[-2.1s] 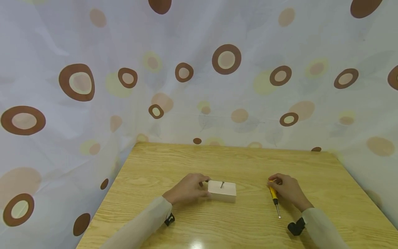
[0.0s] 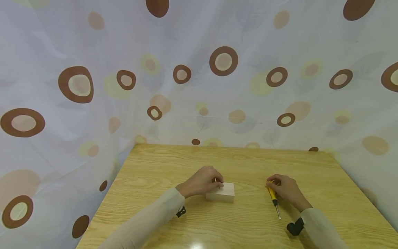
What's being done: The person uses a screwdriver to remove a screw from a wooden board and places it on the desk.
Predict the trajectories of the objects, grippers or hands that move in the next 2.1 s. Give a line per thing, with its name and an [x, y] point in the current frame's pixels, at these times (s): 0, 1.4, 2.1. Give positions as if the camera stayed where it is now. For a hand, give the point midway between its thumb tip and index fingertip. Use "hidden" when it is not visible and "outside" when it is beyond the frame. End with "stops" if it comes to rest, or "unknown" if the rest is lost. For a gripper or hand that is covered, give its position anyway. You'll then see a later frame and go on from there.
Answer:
left hand: [226, 182] [190, 185] [190, 189]

